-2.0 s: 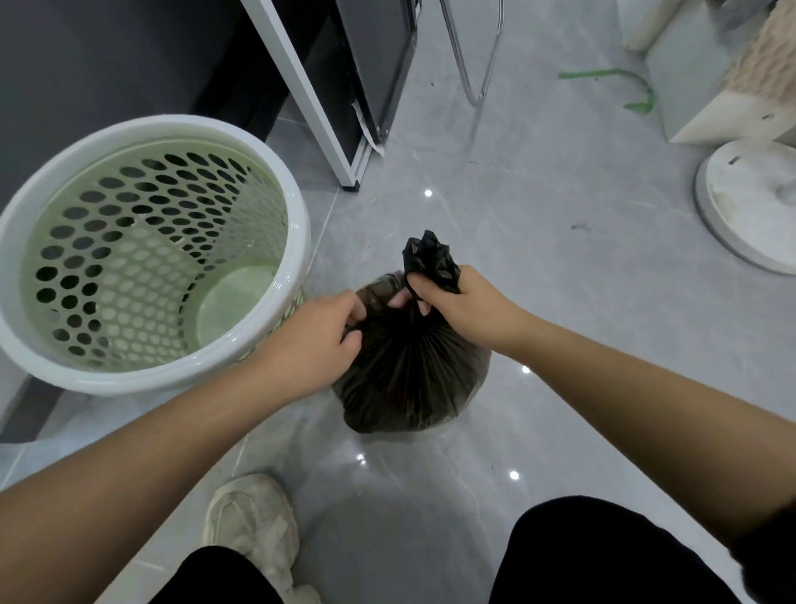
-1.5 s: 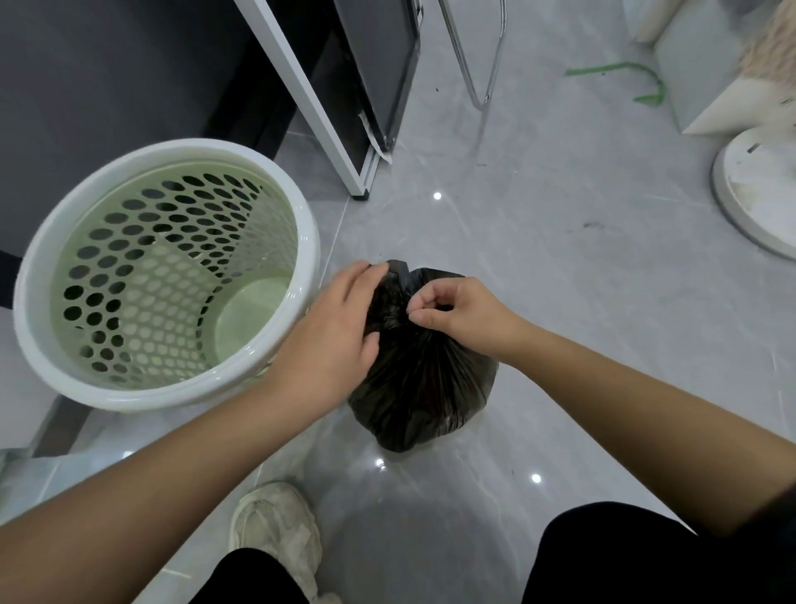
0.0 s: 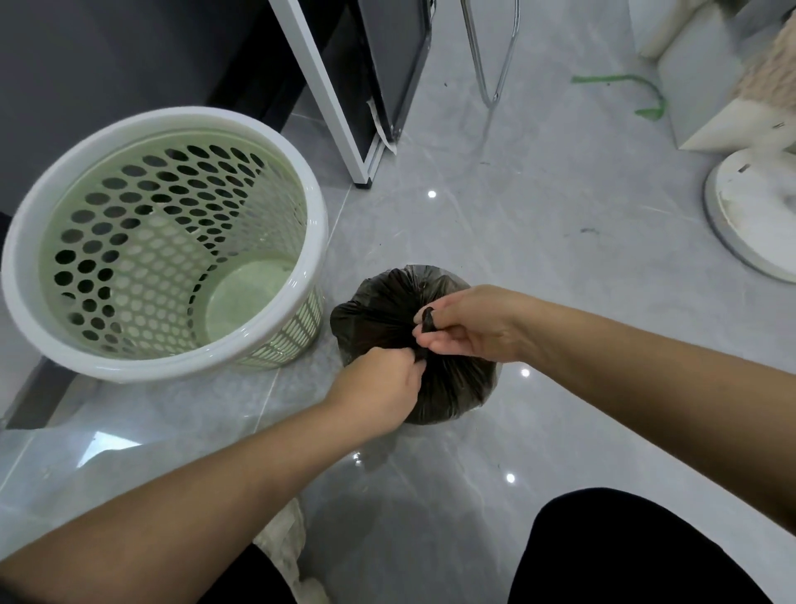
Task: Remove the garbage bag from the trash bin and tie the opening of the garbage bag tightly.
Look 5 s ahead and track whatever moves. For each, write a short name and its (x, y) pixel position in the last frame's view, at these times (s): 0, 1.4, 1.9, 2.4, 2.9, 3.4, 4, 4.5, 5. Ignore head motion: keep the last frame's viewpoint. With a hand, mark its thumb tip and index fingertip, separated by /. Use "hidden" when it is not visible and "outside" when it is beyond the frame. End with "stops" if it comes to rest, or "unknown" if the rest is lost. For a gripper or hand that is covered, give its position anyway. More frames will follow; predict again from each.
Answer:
full dark brown-black garbage bag: (413, 342) (431, 372) (432, 369) (430, 371) (435, 365) (437, 360) stops
left hand: (419, 360)/(412, 382) (466, 294)/(466, 318) (428, 305)/(434, 306) (430, 315)/(436, 311) (433, 323)/(440, 307) (437, 313)/(443, 291) (433, 311)/(436, 302) (421, 309)/(430, 308) (424, 311)/(430, 304)
right hand: (430, 323)/(415, 322) (469, 320)/(475, 338) (449, 323)/(438, 328) (435, 330)/(438, 328) (439, 315)/(445, 319) (441, 307)/(441, 299) (442, 305)/(441, 300) (428, 316)/(429, 319) (438, 302)/(429, 312)

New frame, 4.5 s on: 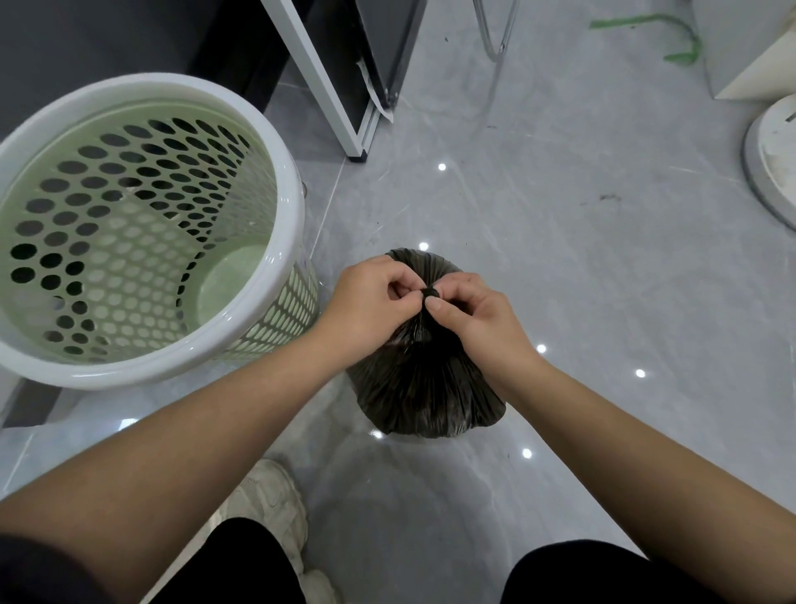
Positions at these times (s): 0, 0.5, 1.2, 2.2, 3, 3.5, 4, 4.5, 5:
full dark brown-black garbage bag: (427, 352) (428, 349) (426, 351) (436, 284) hidden hidden hidden hidden hidden
left hand: (416, 295)/(425, 293) (419, 297)/(425, 289) (417, 304)/(418, 309) (435, 295)/(441, 286) unknown
right hand: (424, 303)/(425, 306) (435, 287)/(425, 298) (431, 297)/(429, 308) (447, 322)/(468, 326) unknown

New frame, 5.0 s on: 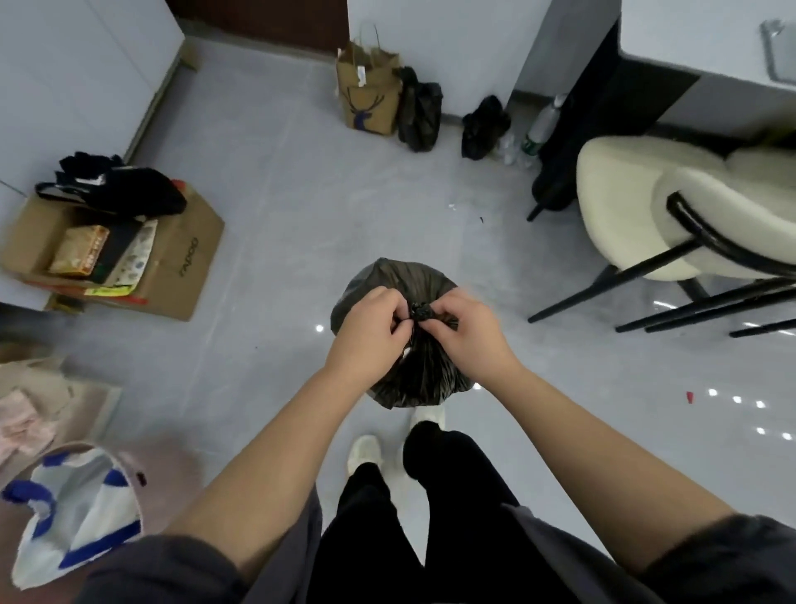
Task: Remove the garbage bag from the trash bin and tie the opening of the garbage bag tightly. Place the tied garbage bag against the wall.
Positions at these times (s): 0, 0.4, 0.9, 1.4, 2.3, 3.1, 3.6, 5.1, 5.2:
full dark brown-black garbage bag: (405, 334) (450, 170) (472, 52) (471, 86) (462, 123) (463, 120) (462, 125) (462, 132) (462, 132)
left hand: (405, 321)/(402, 321) (447, 142)/(446, 140) (467, 32)/(464, 31) (466, 69)/(464, 70) (452, 127)/(455, 115) (456, 121)/(457, 105) (449, 133)/(458, 115) (443, 79)/(441, 85) (435, 74)/(434, 77)
right hand: (425, 323)/(430, 325) (463, 146)/(469, 147) (481, 26)/(486, 29) (477, 71)/(478, 75) (469, 113)/(468, 115) (469, 109)/(468, 111) (467, 137)/(475, 122) (457, 98)/(454, 98) (455, 93)/(451, 93)

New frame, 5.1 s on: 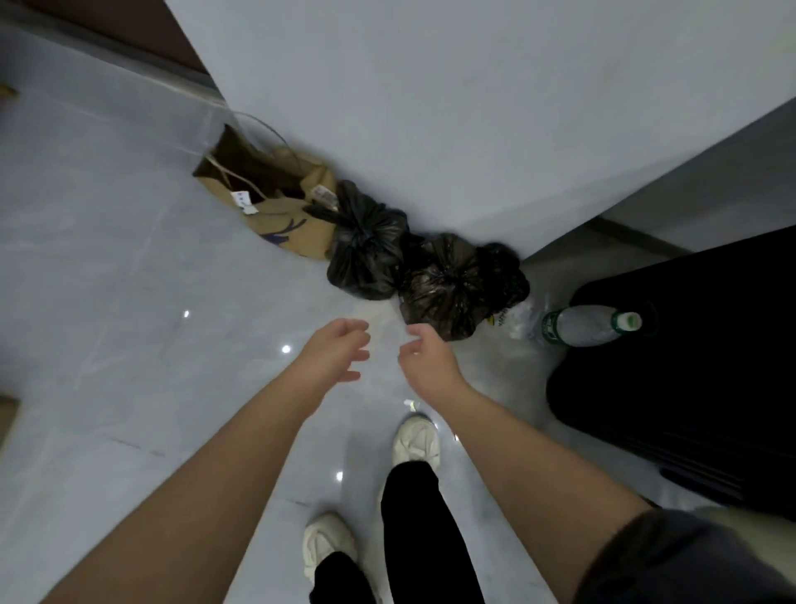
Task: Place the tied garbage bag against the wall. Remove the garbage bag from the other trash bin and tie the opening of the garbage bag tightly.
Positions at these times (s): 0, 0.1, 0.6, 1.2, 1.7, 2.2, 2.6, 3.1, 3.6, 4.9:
left hand: (367, 334)/(369, 326) (331, 357)/(337, 347) outside outside unknown
right hand: (404, 351)/(405, 330) (393, 368)/(389, 348) outside outside unknown

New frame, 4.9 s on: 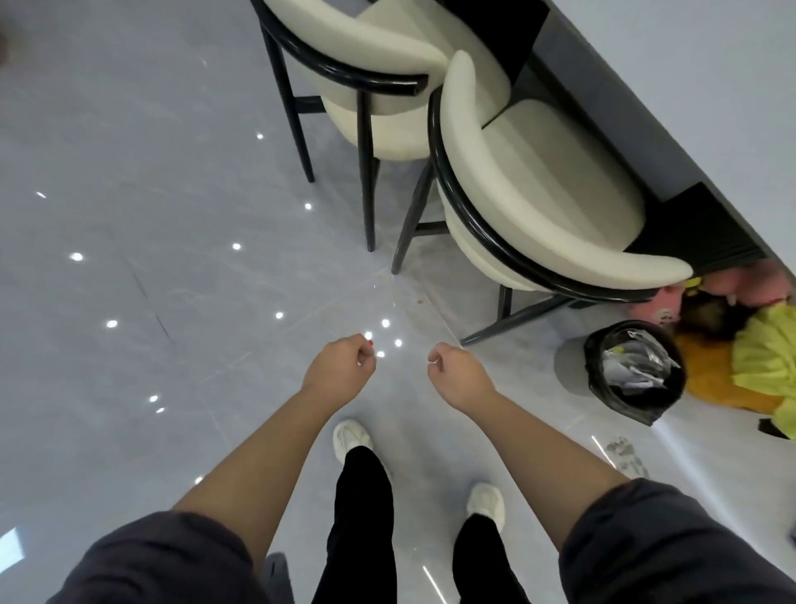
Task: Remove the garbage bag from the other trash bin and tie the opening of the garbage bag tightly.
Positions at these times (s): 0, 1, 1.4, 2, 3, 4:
small round beige trash bin: (619, 371) (619, 371) (632, 377) (600, 375) (571, 386) (603, 424)
black garbage bag with plastic wrappers: (636, 370) (636, 370) (639, 373) (598, 369) (558, 366) (567, 373)
left hand: (369, 354)/(370, 357) (556, 379)/(554, 381) (596, 371)/(593, 376) (559, 369)/(556, 371) (527, 369)/(509, 368) (559, 402)/(555, 403)
right hand: (435, 361)/(432, 356) (584, 396)/(582, 398) (614, 389)/(595, 388) (595, 403)/(572, 403) (581, 392)/(597, 386) (600, 411)/(603, 414)

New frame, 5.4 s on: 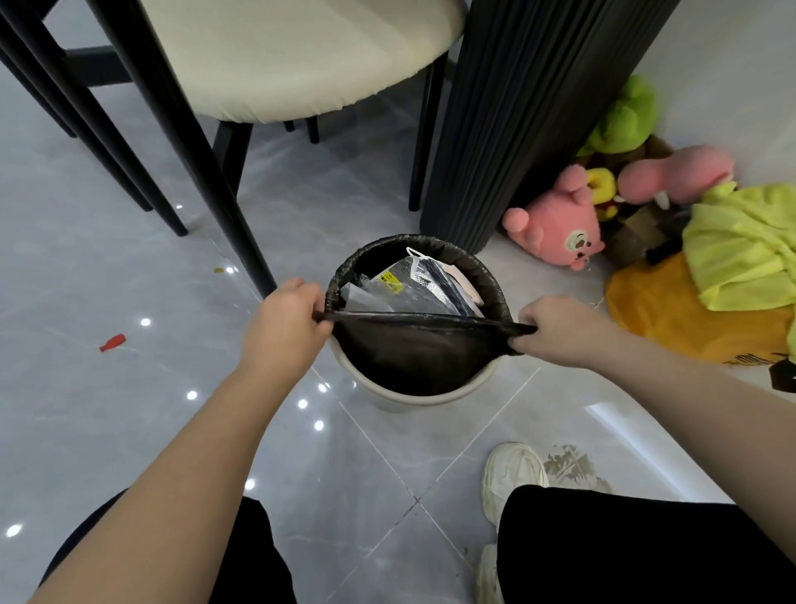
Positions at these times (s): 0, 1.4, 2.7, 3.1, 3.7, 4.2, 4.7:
small round beige trash bin: (417, 336) (417, 336) (417, 336) (417, 336) (417, 336) (417, 336) (443, 326)
black garbage bag with plastic wrappers: (419, 316) (426, 317) (418, 312) (423, 303) (417, 297) (426, 294) (454, 258)
left hand: (321, 319)/(317, 318) (299, 252)/(303, 268) (307, 296)/(293, 302) (385, 285)/(391, 282) (474, 305)/(461, 293) (450, 301)/(436, 311) (461, 192)/(447, 211)
right hand: (513, 344)/(539, 343) (534, 279)/(535, 282) (537, 313)/(519, 308) (494, 284)/(485, 282) (482, 264)/(453, 285) (504, 318)/(511, 297) (512, 334)/(506, 343)

